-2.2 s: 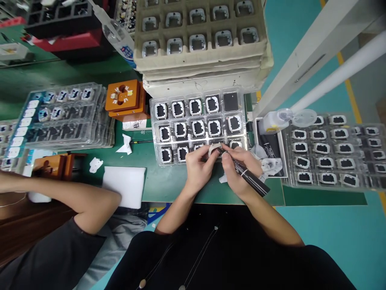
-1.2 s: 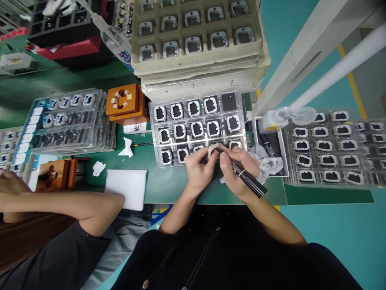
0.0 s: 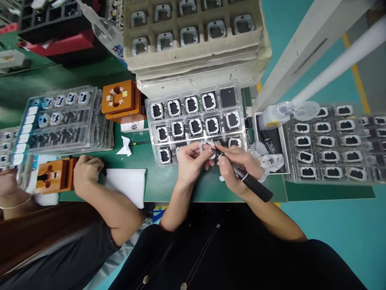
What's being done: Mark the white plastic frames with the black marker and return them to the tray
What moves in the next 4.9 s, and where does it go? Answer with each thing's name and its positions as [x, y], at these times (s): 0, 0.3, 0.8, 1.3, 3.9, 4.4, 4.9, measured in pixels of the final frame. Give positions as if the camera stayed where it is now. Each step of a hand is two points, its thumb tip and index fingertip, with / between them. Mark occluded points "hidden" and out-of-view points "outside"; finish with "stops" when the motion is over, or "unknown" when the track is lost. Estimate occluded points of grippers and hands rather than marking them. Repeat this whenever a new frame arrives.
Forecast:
black marker: [245, 176] [247, 181] [250, 180] [280, 192] [273, 184] [275, 189] [275, 187]
clear plastic tray of white frames: [196, 125] [196, 125] [196, 125] [196, 125] [147, 74] [190, 21] [192, 5]
white plastic frame: [207, 149] [206, 147] [210, 150] [221, 100] hidden outside outside
left hand: [215, 147]/[214, 151] [213, 148]/[214, 152] [217, 149]/[214, 154] [228, 104]/[222, 103] [136, 120]/[149, 133] [187, 21]/[193, 59] [184, 25]/[194, 57]
right hand: [219, 159]/[221, 157] [219, 164]/[221, 162] [225, 161]/[227, 162] [257, 169]/[259, 173] [263, 174]/[260, 176] [260, 172]/[261, 172] [258, 168]/[262, 168]

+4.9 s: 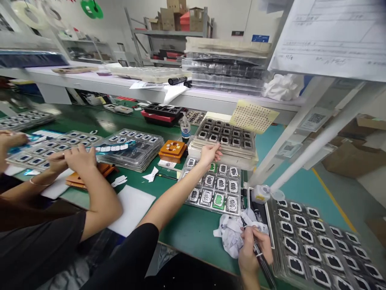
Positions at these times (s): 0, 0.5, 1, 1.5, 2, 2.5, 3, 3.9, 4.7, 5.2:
black marker: [259, 255] [257, 254] [256, 255] [252, 250] [251, 251] [217, 226] [215, 228] stops
white plastic frame: [247, 135] [245, 133] [247, 134] [241, 129] [241, 129] hidden hidden hidden hidden hidden
white plastic frame: [194, 195] [194, 195] [194, 195] [194, 195] [180, 191] [196, 208] [198, 211] stops
left hand: [221, 140]/[221, 150] [218, 139]/[217, 149] [223, 141]/[221, 148] [182, 186]/[180, 184] [185, 192]/[178, 194] [201, 205]/[200, 205] [201, 208]/[200, 214] [201, 210]/[201, 213] [201, 211]/[199, 217] [202, 210]/[199, 216]
right hand: [246, 229]/[249, 232] [245, 228]/[248, 232] [245, 227]/[248, 231] [241, 226]/[244, 230] [239, 225]/[243, 228] [203, 211]/[205, 213] [202, 212]/[201, 212] stops

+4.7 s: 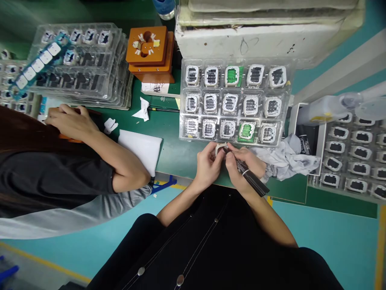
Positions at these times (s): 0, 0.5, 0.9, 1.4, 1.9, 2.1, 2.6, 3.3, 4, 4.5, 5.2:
black marker: [247, 173] [246, 171] [244, 171] [245, 173] [251, 174] [248, 172] [246, 172] [247, 171] [250, 173] [252, 173] [257, 185]
white plastic frame: [221, 149] [220, 148] [219, 148] [220, 148] [219, 150] [220, 150] [220, 150] [221, 149] [219, 151] [218, 151] [190, 127]
left hand: [225, 148]/[223, 153] [226, 148]/[223, 153] [225, 149]/[223, 153] [225, 149]/[223, 154] [228, 148]/[224, 151] [228, 148]/[223, 151] [228, 148]/[223, 152] [226, 149]/[223, 154] [228, 148]/[223, 154] [226, 148]/[222, 152] [196, 126]/[183, 120]
right hand: [228, 154]/[226, 156] [227, 151]/[226, 155] [226, 151]/[224, 153] [226, 152]/[224, 155] [229, 154]/[229, 157] [228, 153]/[228, 156] [227, 151]/[226, 155] [228, 150]/[226, 155] [228, 154]/[229, 157] [229, 154]/[232, 155] [237, 163]/[243, 160]

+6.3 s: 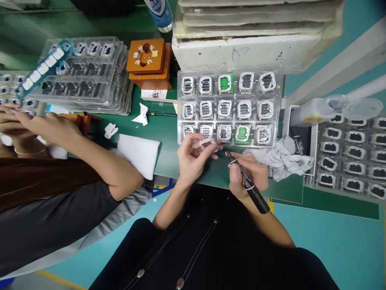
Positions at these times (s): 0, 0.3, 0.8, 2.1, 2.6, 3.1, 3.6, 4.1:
black marker: [250, 186] [245, 178] [244, 176] [244, 178] [243, 178] [244, 176] [243, 175] [247, 177]
white plastic frame: [207, 143] [216, 150] [217, 151] stops
left hand: [218, 145]/[206, 144] [224, 151]/[219, 150] [227, 154]/[221, 151] [222, 154]/[223, 149] [223, 153]/[221, 151] [227, 156]/[220, 153] stops
right hand: [231, 165]/[237, 162] [223, 159]/[224, 159] [223, 157]/[224, 157] [225, 155]/[224, 158] stops

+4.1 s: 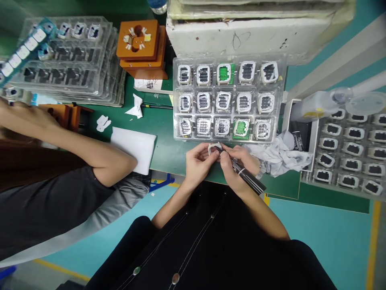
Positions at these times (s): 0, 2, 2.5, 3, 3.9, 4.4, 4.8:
white plastic frame: [215, 149] hidden hidden [202, 127] stops
white plastic frame: [222, 127] [222, 127] [222, 129] [217, 147] stops
left hand: [224, 152]/[218, 148] [230, 128]/[217, 124] [229, 132]/[224, 131] [224, 147]/[221, 145] [225, 148]/[221, 150] stops

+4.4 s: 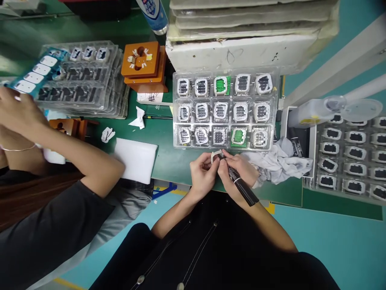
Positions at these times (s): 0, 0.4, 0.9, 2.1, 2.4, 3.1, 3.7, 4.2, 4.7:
black marker: [239, 182] [240, 182] [242, 182] [270, 196] [267, 197] [263, 200] [275, 199] [255, 186] [256, 185]
white plastic frame: [239, 137] [239, 137] [239, 137] [239, 137] [239, 137] [243, 150] [230, 164] [230, 159] [229, 159]
white plastic frame: [217, 156] [217, 156] [216, 156] [218, 139] stops
left hand: [223, 157]/[219, 158] [222, 158]/[219, 159] [223, 158]/[219, 157] [221, 140]/[211, 139] [226, 141]/[219, 140] [239, 149]/[233, 149] [239, 167]/[233, 162] [238, 161]/[234, 159] [236, 160]/[233, 160]
right hand: [221, 161]/[219, 165] [221, 160]/[219, 165] [223, 161]/[221, 165] [251, 172]/[254, 174] [251, 173]/[254, 177] [245, 174]/[257, 179] [255, 173]/[259, 176] [238, 166]/[237, 169] [237, 165]/[236, 167]

